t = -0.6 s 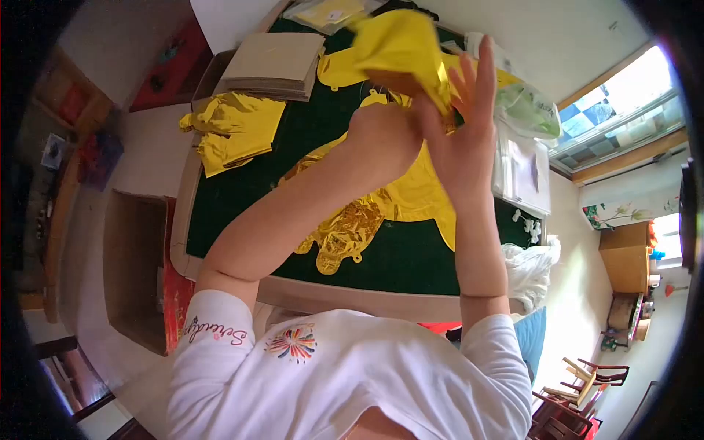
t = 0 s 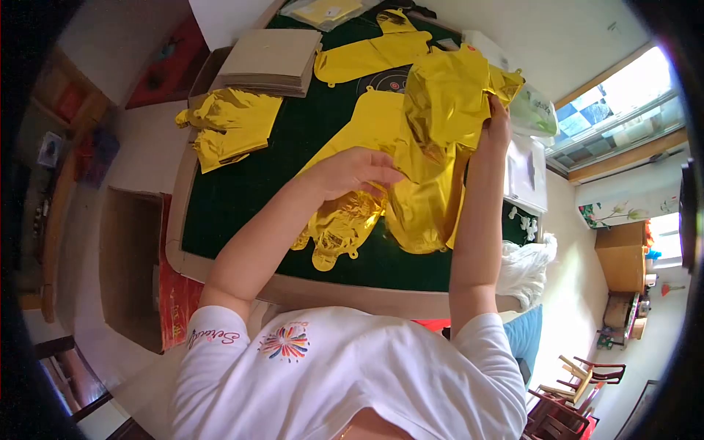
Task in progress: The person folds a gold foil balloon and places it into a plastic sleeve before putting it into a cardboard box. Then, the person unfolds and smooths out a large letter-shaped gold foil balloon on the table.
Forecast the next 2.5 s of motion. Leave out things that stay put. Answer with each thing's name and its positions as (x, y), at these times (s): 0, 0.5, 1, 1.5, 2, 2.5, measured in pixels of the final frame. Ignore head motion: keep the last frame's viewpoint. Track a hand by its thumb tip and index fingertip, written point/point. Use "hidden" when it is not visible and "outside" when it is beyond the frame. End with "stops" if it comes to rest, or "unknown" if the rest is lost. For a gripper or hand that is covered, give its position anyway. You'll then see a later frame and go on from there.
gold foil number balloon: (440, 143) (483, 216) (383, 198) (377, 191) (380, 164) (378, 162)
left hand: (399, 174)/(403, 173) (403, 254)/(409, 257) (328, 224)/(319, 201) (323, 234)/(317, 200) (329, 227)/(324, 194) (331, 217)/(322, 186)
right hand: (491, 95)/(494, 88) (584, 165)/(588, 147) (457, 137)/(462, 122) (458, 153)/(478, 121) (458, 117)/(479, 90) (450, 106)/(466, 86)

